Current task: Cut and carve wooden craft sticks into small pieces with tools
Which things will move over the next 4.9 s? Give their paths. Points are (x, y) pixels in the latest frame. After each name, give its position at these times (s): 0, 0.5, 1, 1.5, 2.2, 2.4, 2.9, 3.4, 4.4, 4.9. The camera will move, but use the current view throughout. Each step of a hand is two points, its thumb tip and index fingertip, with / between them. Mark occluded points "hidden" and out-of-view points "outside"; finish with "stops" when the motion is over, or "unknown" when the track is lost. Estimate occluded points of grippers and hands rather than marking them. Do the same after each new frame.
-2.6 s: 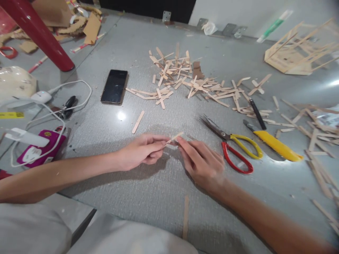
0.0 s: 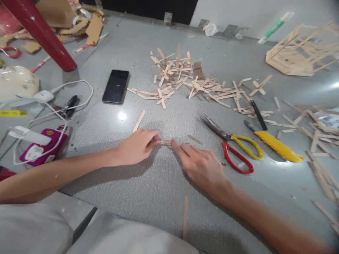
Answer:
small wooden craft stick: (165, 143) (164, 144) (172, 137) (185, 139) (180, 143) (167, 145) stops
slim gold and black craft knife: (197, 154) (193, 153) (199, 154) (226, 146) (205, 143) (194, 156) (196, 156) (197, 157) (198, 159) (199, 159)
left hand: (159, 142)/(155, 147) (160, 142)/(156, 149) (162, 139)/(163, 143) (163, 144)/(172, 144) (165, 139)/(169, 144) (162, 141)/(160, 152) stops
right hand: (187, 152)/(172, 143) (183, 151)/(170, 142) (183, 146)/(179, 134) (199, 142)/(195, 134) (190, 143)/(187, 135) (187, 150)/(178, 143) (182, 152)/(177, 148) (184, 152)/(176, 149) (178, 152)/(176, 147) (181, 151)/(175, 148)

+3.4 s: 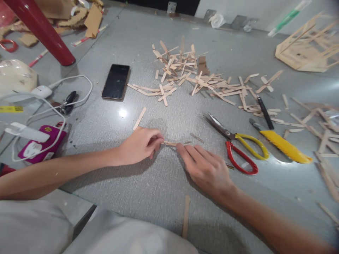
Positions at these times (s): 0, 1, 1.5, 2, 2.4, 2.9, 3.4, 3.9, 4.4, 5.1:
small wooden craft stick: (169, 144) (169, 143) (170, 143) (171, 139) (178, 141) (180, 140) (171, 141) stops
slim gold and black craft knife: (199, 156) (200, 159) (201, 159) (207, 157) (209, 149) (212, 158) (222, 138) (208, 164) (206, 163) (204, 164)
left hand: (162, 141)/(160, 150) (164, 141)/(159, 150) (165, 139)/(160, 149) (163, 138)/(160, 148) (168, 140)/(170, 146) (169, 140)/(168, 148) (164, 141)/(159, 151) (165, 140)/(157, 153) stops
right hand: (186, 151)/(177, 147) (180, 151)/(177, 146) (182, 149)/(177, 146) (190, 149)/(185, 147) (185, 143)/(185, 147) (209, 134)/(211, 129) (198, 141)/(188, 132) (180, 145)/(179, 153) (178, 146)/(177, 153) (179, 147)/(176, 154)

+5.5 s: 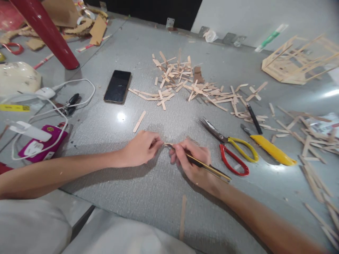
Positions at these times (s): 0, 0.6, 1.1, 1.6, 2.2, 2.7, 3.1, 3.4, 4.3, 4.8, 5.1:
small wooden craft stick: (167, 144) (167, 144) (176, 143) (163, 149) (166, 132) (175, 140) (174, 139) (174, 138) (172, 140) (174, 139) (173, 137)
slim gold and black craft knife: (199, 163) (200, 161) (208, 164) (220, 184) (201, 174) (198, 180) (198, 182) (196, 181) (182, 188) (192, 181) (196, 176)
left hand: (163, 142)/(155, 153) (163, 142)/(156, 153) (168, 142)/(163, 153) (180, 156)/(180, 152) (170, 144)/(171, 149) (169, 148)/(163, 160) (170, 147)/(163, 160) (170, 148)/(163, 160) (166, 148)/(159, 162) (167, 148)/(159, 161) (166, 145)/(164, 157)
right hand: (175, 147)/(173, 156) (173, 146)/(173, 155) (187, 145)/(182, 142) (181, 152)/(179, 166) (180, 157)/(179, 150) (179, 159)/(172, 159) (179, 160)/(171, 159) (179, 159)/(170, 163) (170, 163)/(167, 168) (179, 158)/(172, 163) (178, 157)/(174, 157)

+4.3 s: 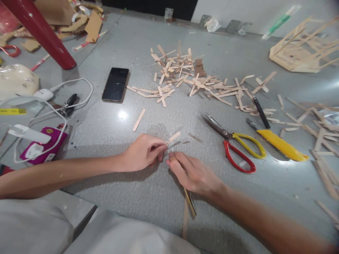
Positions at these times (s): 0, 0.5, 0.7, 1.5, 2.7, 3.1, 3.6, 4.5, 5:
small wooden craft stick: (173, 138) (174, 137) (173, 135) (170, 124) (173, 131) stops
slim gold and black craft knife: (184, 187) (194, 180) (199, 175) (191, 148) (189, 154) (187, 153) (190, 150) (185, 153) (180, 151)
left hand: (167, 147)/(160, 161) (167, 146)/(159, 160) (167, 144)/(165, 155) (167, 136)/(162, 147) (163, 139)/(159, 149) (162, 140)/(160, 148) (162, 138)/(156, 148) (163, 139)/(160, 146) (162, 139)/(159, 146)
right hand: (171, 162)/(168, 167) (180, 156)/(173, 162) (179, 155)/(174, 156) (188, 141)/(186, 132) (181, 142)/(173, 138) (180, 145)/(172, 142) (185, 143)/(176, 140) (178, 143)/(170, 141) (176, 144)/(167, 142)

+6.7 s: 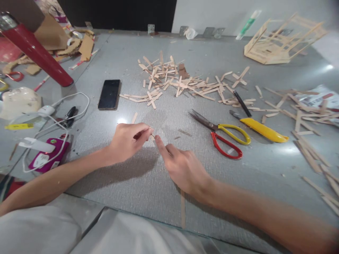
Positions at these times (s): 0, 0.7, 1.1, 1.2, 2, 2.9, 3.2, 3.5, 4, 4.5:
small wooden craft stick: (151, 133) (151, 133) (158, 121) (161, 123) (165, 125) (160, 142) (162, 142) (162, 141) (161, 142) (161, 143)
slim gold and black craft knife: (167, 155) (168, 155) (170, 144) (172, 145) (180, 141) (185, 152) stops
left hand: (151, 129)/(147, 139) (150, 128)/(148, 135) (155, 134)/(152, 145) (151, 134)/(151, 147) (153, 132)/(156, 144) (153, 143)/(146, 154) (155, 142)/(150, 153) (156, 142)/(148, 153) (157, 144)/(151, 152) (157, 145)/(151, 152)
right hand: (171, 156)/(155, 139) (170, 154)/(155, 137) (165, 140)/(157, 131) (165, 140)/(158, 133) (183, 145)/(170, 131) (181, 150)/(174, 149) (179, 148)/(171, 143) (175, 146)/(172, 143) (173, 147)/(173, 145) (176, 147)/(173, 146)

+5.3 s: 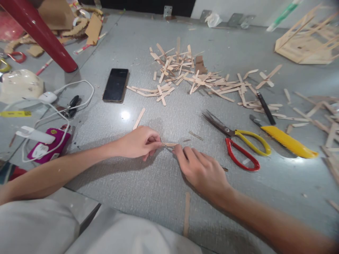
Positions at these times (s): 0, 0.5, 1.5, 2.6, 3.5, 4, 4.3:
right hand: (186, 152)/(180, 150) (186, 152)/(181, 153) (183, 150)/(182, 153) (186, 152)/(180, 155) (183, 151)/(184, 156) (183, 149)/(182, 153) (184, 149)/(181, 151)

